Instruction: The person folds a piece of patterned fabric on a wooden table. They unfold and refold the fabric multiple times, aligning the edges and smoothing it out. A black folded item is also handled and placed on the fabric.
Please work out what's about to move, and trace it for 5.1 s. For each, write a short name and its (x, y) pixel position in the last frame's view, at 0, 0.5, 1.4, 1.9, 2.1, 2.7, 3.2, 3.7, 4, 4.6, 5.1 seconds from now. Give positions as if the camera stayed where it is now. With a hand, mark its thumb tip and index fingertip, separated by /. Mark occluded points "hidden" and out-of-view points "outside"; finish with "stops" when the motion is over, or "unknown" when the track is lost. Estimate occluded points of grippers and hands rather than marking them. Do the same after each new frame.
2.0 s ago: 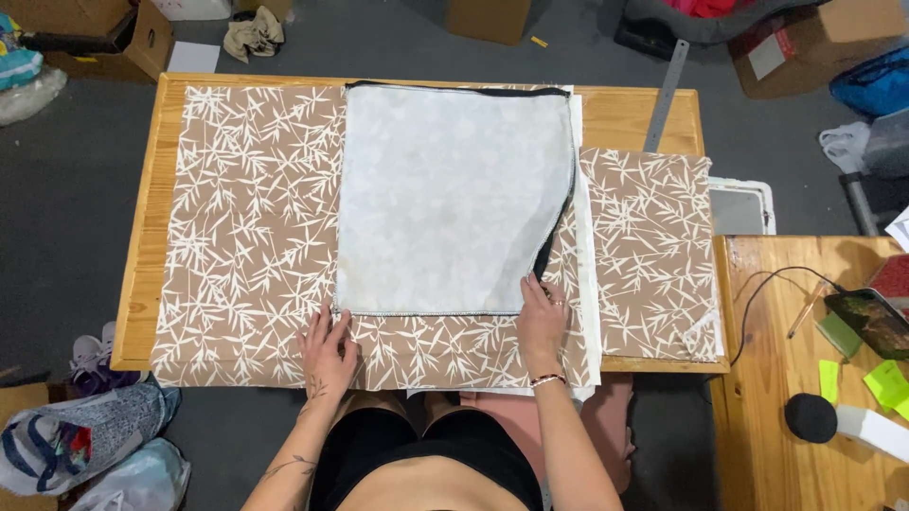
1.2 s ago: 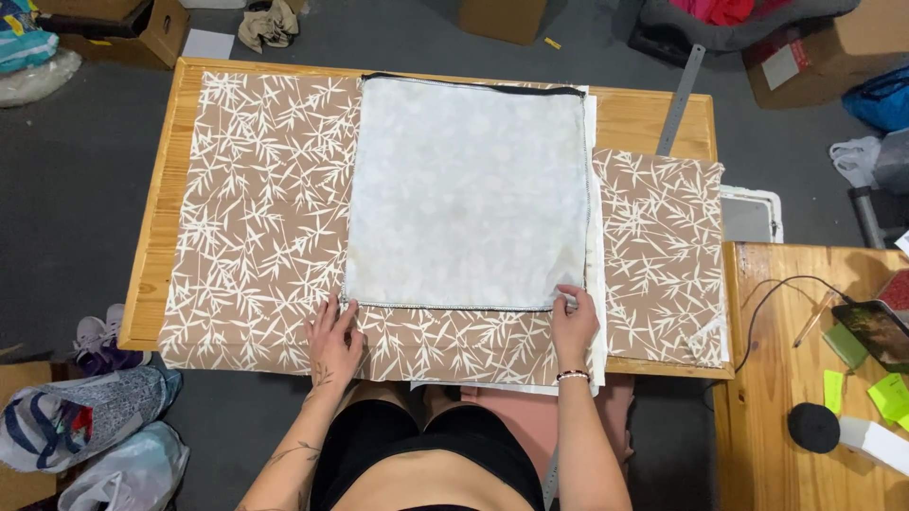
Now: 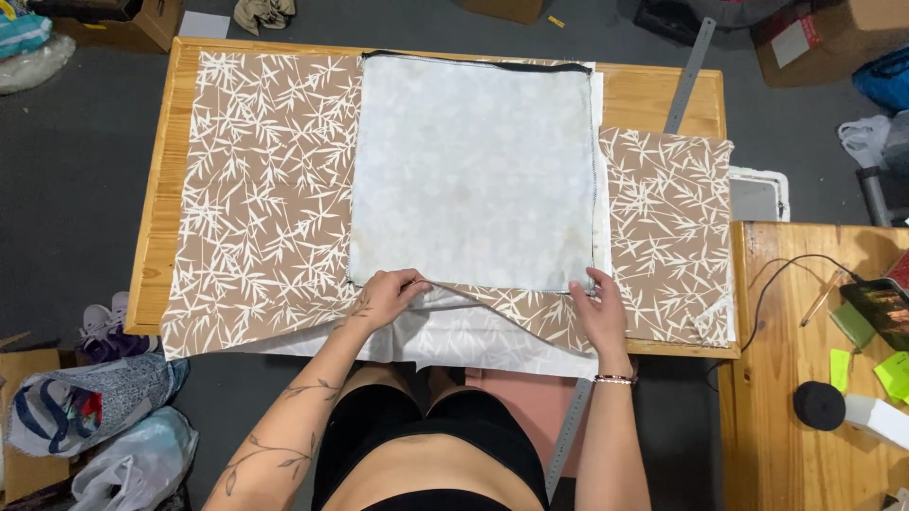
black cloth with white backing: (474, 175) (477, 174) (479, 174) (479, 177) (484, 184) (425, 209) (431, 210) (421, 214) (423, 214) (444, 253) (548, 248)
large tan leaf-patterned fabric: (320, 210) (323, 213) (314, 191) stops
left hand: (428, 287)/(427, 293) (433, 329)/(431, 321) (411, 318)/(388, 287) (375, 254)/(353, 267) (394, 255)/(371, 258) (374, 291)/(355, 285) (379, 235)/(368, 234) (372, 192)/(361, 199) (372, 174)/(369, 184) (402, 210)/(375, 171) (471, 243)/(465, 207)
right hand: (571, 283)/(590, 271) (578, 296)/(585, 282) (559, 258)/(570, 273) (552, 262)/(556, 267) (567, 258)/(570, 262) (390, 326)/(378, 284) (488, 217)/(495, 211) (469, 199)/(481, 201) (471, 193)/(479, 186) (499, 234)/(555, 166) (607, 264)/(631, 252)

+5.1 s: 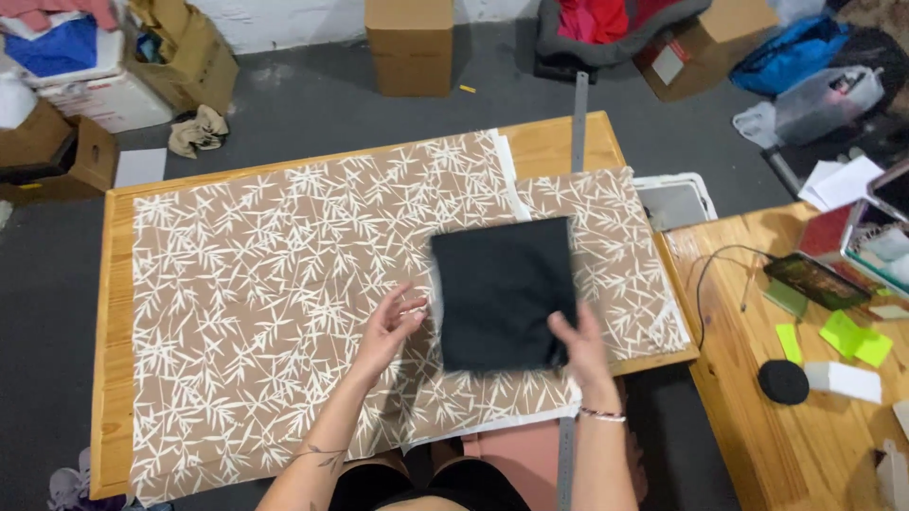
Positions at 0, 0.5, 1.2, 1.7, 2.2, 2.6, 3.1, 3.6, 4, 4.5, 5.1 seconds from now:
black cloth with white backing: (506, 295) (623, 263) (658, 247) stops
large tan leaf-patterned fabric: (341, 305) (342, 301) (347, 304) (341, 310) (331, 306) (314, 315) (319, 317) (283, 333) (253, 326) (261, 287) (256, 303)
left hand: (420, 319)/(408, 286) (433, 416)/(419, 350) (435, 407)/(415, 352) (489, 401)/(442, 342) (325, 374)/(302, 375) (267, 373)/(266, 391) (265, 399)/(262, 400) (357, 490)/(374, 463) (351, 467)/(354, 436) (163, 406)/(126, 408) (156, 383)/(130, 390)
right hand: (546, 307)/(568, 289) (584, 324)/(605, 307) (543, 327)/(549, 313) (443, 333)/(440, 323) (484, 323)/(490, 314) (487, 342)/(515, 320) (444, 347)/(462, 321) (301, 332)/(324, 315) (353, 266)/(366, 246) (494, 266)/(490, 250) (353, 329)/(360, 288)

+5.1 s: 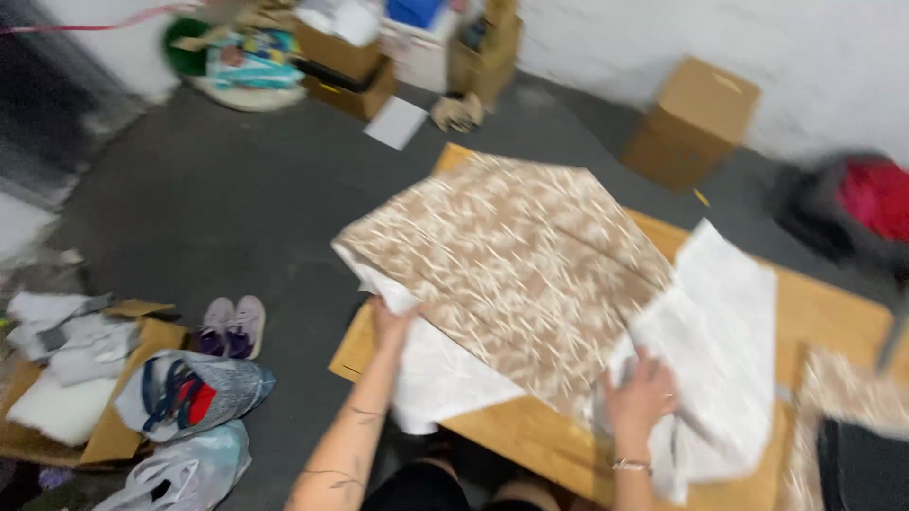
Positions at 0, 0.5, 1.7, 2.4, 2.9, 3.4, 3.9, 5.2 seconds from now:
large tan leaf-patterned fabric: (540, 298) (548, 279) (523, 343) (532, 325) (554, 308) (548, 333) (550, 306) (517, 252)
left hand: (416, 305)/(386, 295) (427, 319)/(410, 312) (291, 345)/(298, 342) (382, 240)/(380, 238) (428, 279)/(396, 234) (389, 309)/(371, 289) (470, 196)/(478, 167) (401, 148)/(388, 141)
right hand: (608, 373)/(643, 345) (516, 344)/(549, 315) unknown

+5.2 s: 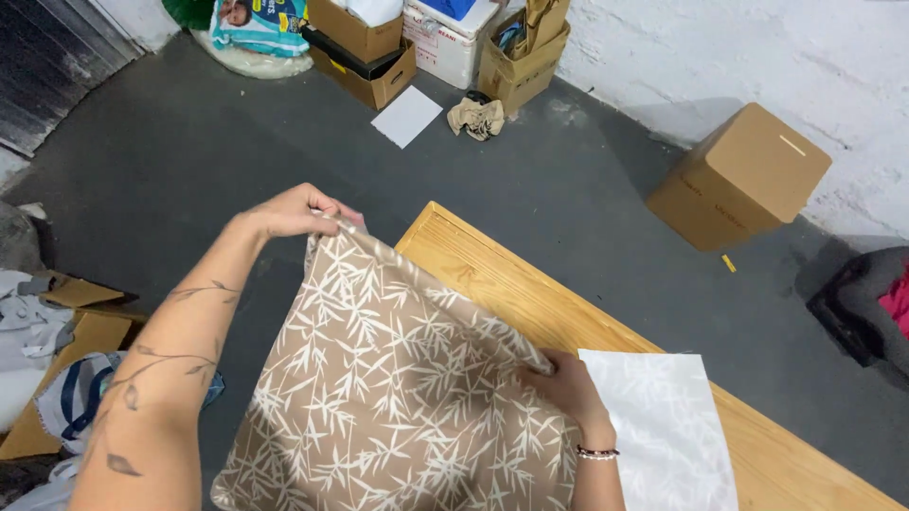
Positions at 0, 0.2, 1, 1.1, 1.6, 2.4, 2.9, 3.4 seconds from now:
large tan leaf-patterned fabric: (454, 405) (469, 404) (495, 438) (495, 443) (483, 475) (464, 458) (471, 431) (592, 505)
left hand: (334, 232)/(312, 226) (362, 225)/(344, 226) (477, 408)/(465, 331) (479, 405)/(471, 328) outside/(505, 444) (461, 378)/(450, 353) (679, 424)/(673, 408) (847, 411)/(847, 394)
right hand: (520, 372)/(523, 376) (538, 365)/(561, 375) (568, 501)/(631, 503) outside outside outside outside outside

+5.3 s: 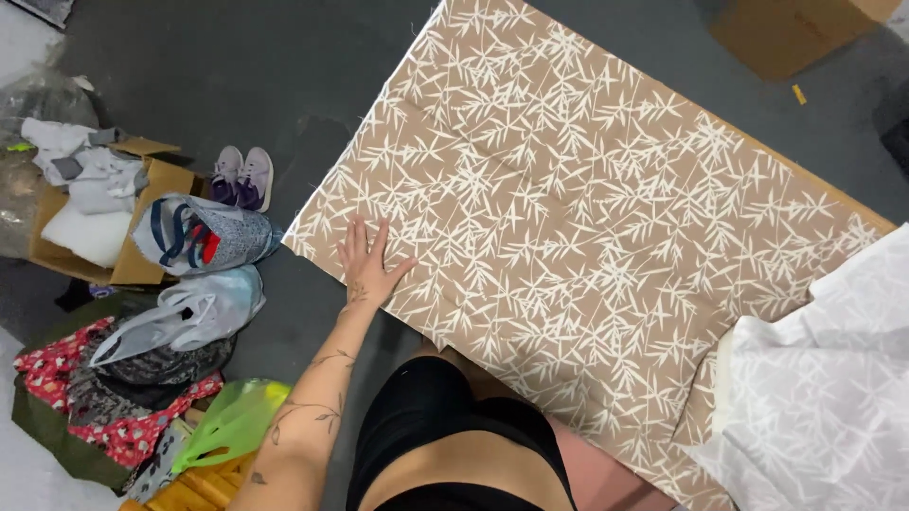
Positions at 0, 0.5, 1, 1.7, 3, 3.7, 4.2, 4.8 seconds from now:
large tan leaf-patterned fabric: (596, 248) (599, 235) (611, 253) (593, 244) (587, 251) (601, 252) (584, 250) (573, 249)
left hand: (416, 255)/(383, 218) (315, 233)/(302, 235) (496, 298)/(493, 251) unknown

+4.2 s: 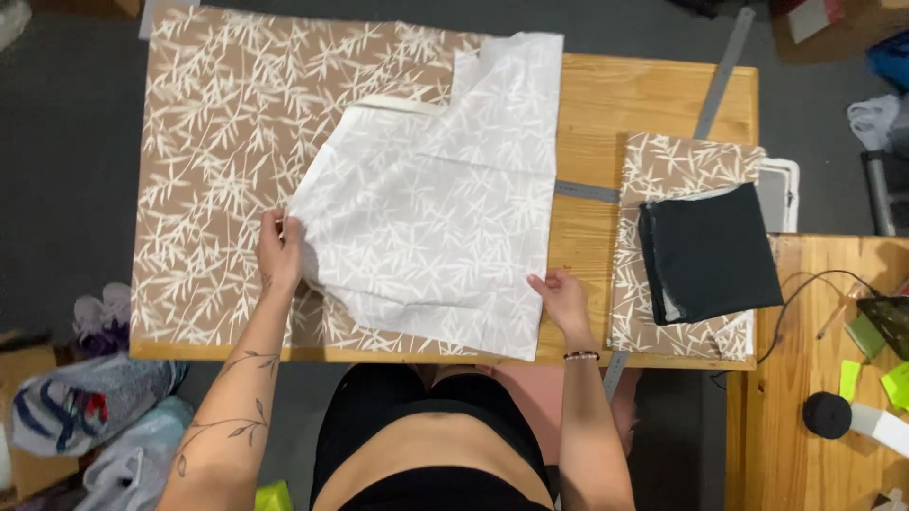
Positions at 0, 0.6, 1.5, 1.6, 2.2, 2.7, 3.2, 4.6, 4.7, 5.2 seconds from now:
large tan leaf-patterned fabric: (352, 196) (353, 201) (353, 194) (355, 200) (352, 193) (350, 186) (347, 186) (350, 221) stops
left hand: (293, 221)/(287, 219) (287, 271)/(282, 268) (360, 137)/(353, 107) (367, 123)/(362, 92) (301, 69)/(298, 78) (288, 191)/(283, 189) (286, 311)/(278, 304) (432, 342)/(440, 309) (438, 360)/(446, 320) (394, 372)/(401, 330)
right hand: (533, 277)/(541, 275) (537, 280)/(551, 273) (535, 307)/(557, 287) (535, 306)/(555, 289) (538, 307)/(551, 302) (538, 302)/(548, 300) (527, 330)/(549, 326) (468, 306)/(467, 279) (466, 319)/(466, 289) (496, 353)/(506, 319)

